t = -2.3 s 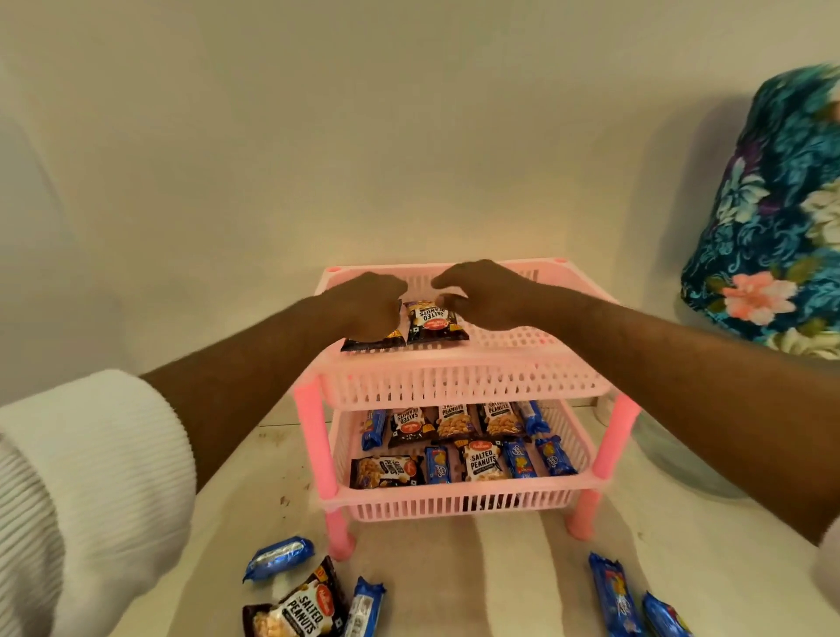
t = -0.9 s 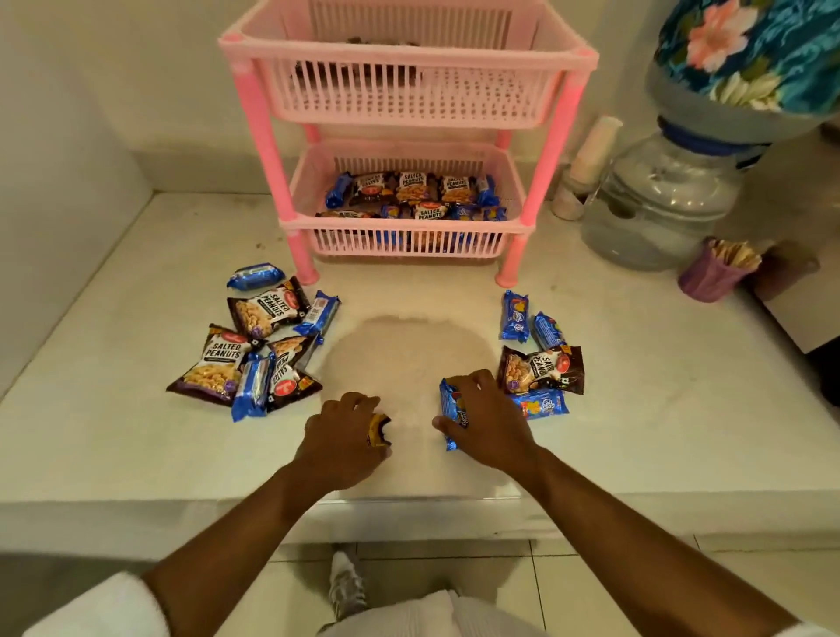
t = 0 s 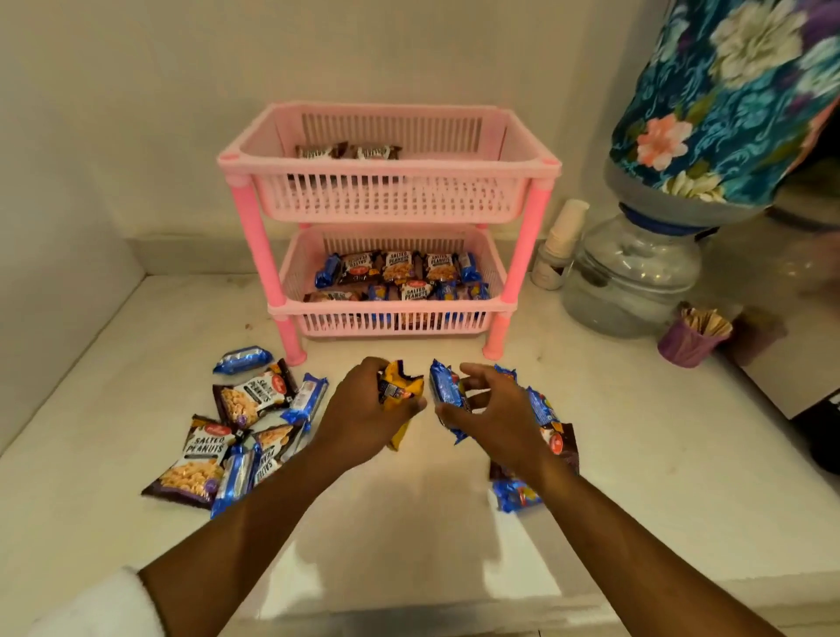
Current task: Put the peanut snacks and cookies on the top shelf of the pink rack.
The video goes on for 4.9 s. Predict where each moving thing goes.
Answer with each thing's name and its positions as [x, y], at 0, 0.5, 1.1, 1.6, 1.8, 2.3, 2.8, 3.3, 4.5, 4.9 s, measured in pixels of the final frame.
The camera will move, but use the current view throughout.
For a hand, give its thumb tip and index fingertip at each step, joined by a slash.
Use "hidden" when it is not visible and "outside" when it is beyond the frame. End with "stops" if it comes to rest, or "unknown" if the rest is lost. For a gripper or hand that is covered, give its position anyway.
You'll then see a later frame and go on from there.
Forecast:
yellow cookie packet: [399, 394] [398, 121] [417, 139] [421, 169] [419, 161] [421, 158] stops
blue cookie packet: [449, 394] [450, 134] [466, 137] [457, 162] stops
blue cookie packet: [507, 373] [507, 373] [507, 373] [507, 373] [507, 373] [507, 373] [507, 373] [507, 373] [500, 388] [504, 391]
salted peanuts packet: [554, 445] [554, 445] [554, 445] [554, 445] [554, 445] [554, 445] [554, 445] [554, 445] [537, 448] [536, 442]
left hand: [425, 397]/[399, 374] [429, 113]/[409, 58] [436, 110]/[414, 133] [435, 142]/[415, 147] [419, 133]/[415, 141] [427, 144]/[416, 138] [412, 111]/[411, 102] [445, 208]/[458, 210] [517, 395]/[483, 376] [517, 388]/[494, 386]
right hand: [437, 405]/[460, 364] [435, 148]/[473, 103] [451, 145]/[469, 134] [440, 154]/[455, 158] [463, 142]/[453, 140] [460, 147]/[460, 149] [471, 124]/[467, 118] [507, 194]/[508, 186] [535, 442]/[569, 408] [535, 437]/[561, 410]

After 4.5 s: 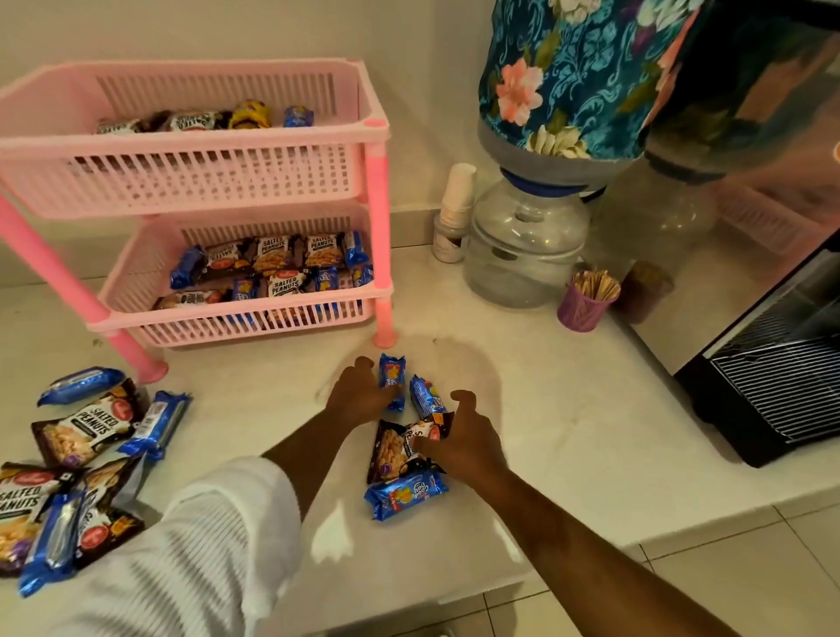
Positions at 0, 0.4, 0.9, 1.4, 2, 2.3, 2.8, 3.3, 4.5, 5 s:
blue cookie packet: [391, 378] [394, 381] [380, 371] [328, 349] [200, 156] [166, 48] [157, 2] [206, 36] [293, 63] [332, 122]
salted peanuts packet: [408, 448] [407, 441] [409, 418] [351, 352] [192, 152] outside [264, 93] [286, 167] [300, 169] [300, 169]
left hand: [401, 386]/[370, 368] [402, 378]/[377, 379] [386, 373]/[372, 379] [346, 354]/[343, 341] [198, 116]/[198, 140] [158, 13]/[165, 34] [161, 18]/outside [204, 57]/[198, 18] [276, 86]/[272, 60] [167, 112]/[164, 121]
right hand: [409, 439]/[452, 394] [412, 433]/[442, 399] [425, 394]/[428, 395] [349, 320]/[366, 313] [228, 209]/[249, 174] [277, 81]/[275, 52] [315, 77]/[298, 63] [322, 144]/[308, 133] [275, 66]/[303, 58] [318, 116]/[331, 106]

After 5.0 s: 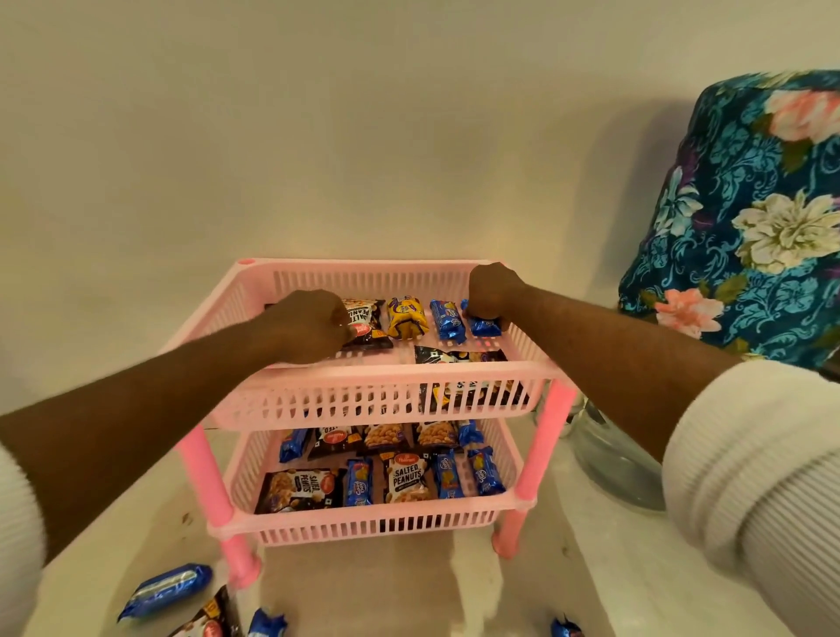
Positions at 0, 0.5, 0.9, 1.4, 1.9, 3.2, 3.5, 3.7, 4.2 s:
blue cookie packet: [566, 628] [566, 628] [566, 628] [566, 628] [559, 624] [492, 610] [461, 531] [446, 439] [426, 249]
blue cookie packet: outside outside outside outside outside outside [419, 630] [337, 517] [305, 283]
left hand: [357, 324]/[344, 326] [344, 314]/[344, 316] [376, 343]/[377, 343] outside outside outside/[453, 629] [423, 607]/[427, 532] [362, 484]/[365, 422] [340, 283]/[323, 222]
right hand: [468, 313]/[480, 303] [485, 306]/[493, 295] [499, 297]/[504, 300] [546, 570]/[545, 564] outside outside [462, 634]/[494, 581] [421, 534]/[474, 490] [381, 284]/[421, 275]

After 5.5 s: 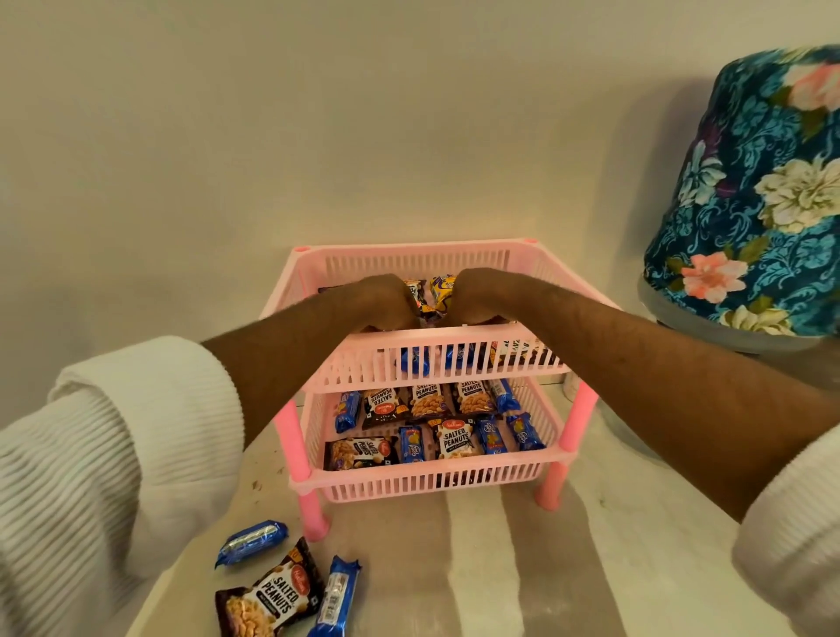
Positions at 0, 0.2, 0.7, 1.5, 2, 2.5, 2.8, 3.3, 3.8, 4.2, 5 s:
blue cookie packet: [336, 596] [336, 596] [336, 596] [338, 598] [338, 590] [341, 588] [338, 582] [324, 545] [378, 405] [408, 248] [379, 357]
salted peanuts packet: [272, 595] [272, 595] [272, 595] [272, 595] [272, 595] [285, 594] [279, 579] [246, 560] [286, 458] [321, 241] [342, 336]
left hand: [426, 323]/[416, 318] [407, 309]/[402, 304] [278, 337]/[286, 336] [230, 574]/[228, 544] [262, 577]/[259, 547] [280, 594]/[271, 571] [274, 583]/[263, 564] [249, 565]/[232, 524] [285, 449]/[273, 409] [318, 228]/[306, 167] [326, 336]/[332, 319]
right hand: [435, 328]/[461, 322] [425, 323]/[461, 312] [376, 320]/[386, 322] [324, 601]/[359, 571] [310, 610]/[357, 586] [314, 612]/[360, 581] [321, 612]/[363, 560] [313, 582]/[330, 525] [369, 434]/[404, 372] [396, 257]/[425, 238] [363, 330]/[363, 317]

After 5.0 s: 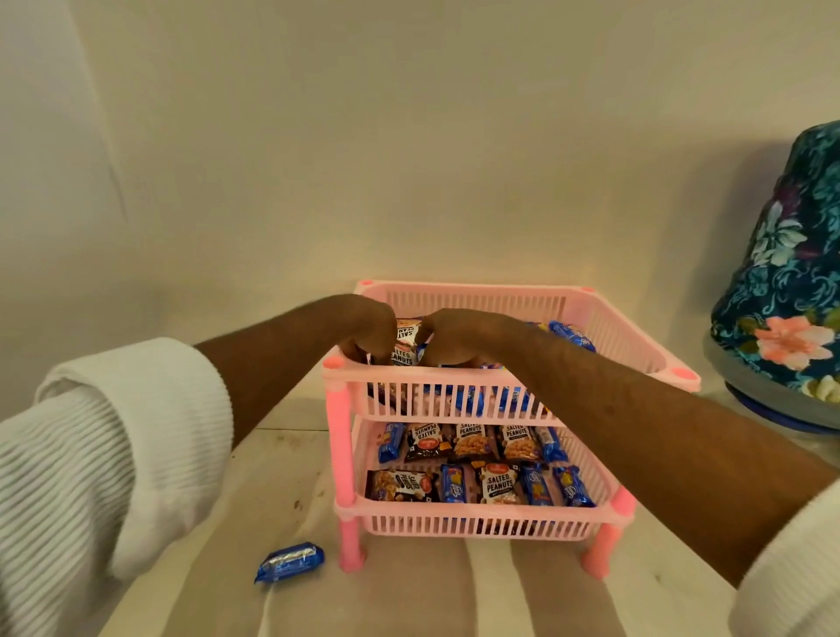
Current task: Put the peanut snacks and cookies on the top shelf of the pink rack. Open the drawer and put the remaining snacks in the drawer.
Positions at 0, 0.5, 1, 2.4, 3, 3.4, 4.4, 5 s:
salted peanuts packet: [400, 368] [398, 374] [397, 386] stops
left hand: [387, 366]/[392, 350] [384, 357]/[390, 353] [395, 351]/[391, 352] outside outside outside outside outside
right hand: [421, 364]/[421, 351] [436, 353]/[428, 349] [437, 357]/[445, 347] outside outside outside outside outside

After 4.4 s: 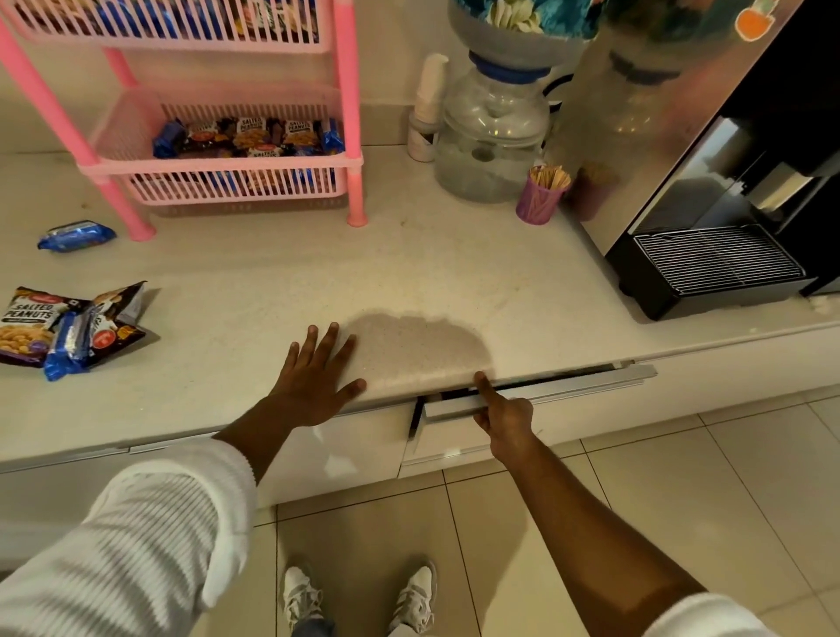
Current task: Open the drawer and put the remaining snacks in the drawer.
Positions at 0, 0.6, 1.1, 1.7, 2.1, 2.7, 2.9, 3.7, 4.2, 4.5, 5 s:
salted peanuts packet: [29, 326] [29, 326] [29, 326] [29, 326] [29, 326] [29, 326] [29, 326] [29, 326] [29, 323] [41, 324] [8, 294]
salted peanuts packet: [114, 322] [114, 322] [114, 322] [114, 322] [114, 322] [114, 322] [114, 322] [114, 322] [114, 322] [127, 324] [162, 306]
white drawer: [538, 398] [553, 435] [567, 470] [580, 500] [584, 506] [543, 423] stops
left hand: [362, 380]/[348, 333] [360, 385]/[358, 339] [358, 386]/[355, 342] [357, 389]/[353, 348] [348, 422]/[351, 357] [356, 419]/[350, 357] [347, 398]/[344, 356] [33, 326]/[7, 304] [24, 317]/outside [34, 324]/outside [7, 296]/[6, 292]
right hand: [474, 373]/[485, 398] [483, 426]/[527, 409] [489, 467]/[512, 468] [502, 498]/[494, 500] [498, 517]/[505, 503] [461, 455]/[470, 449] [432, 420]/[441, 415] [182, 340]/[205, 314] [91, 304]/[163, 305] [116, 316]/[134, 324] [156, 304]/[175, 294]

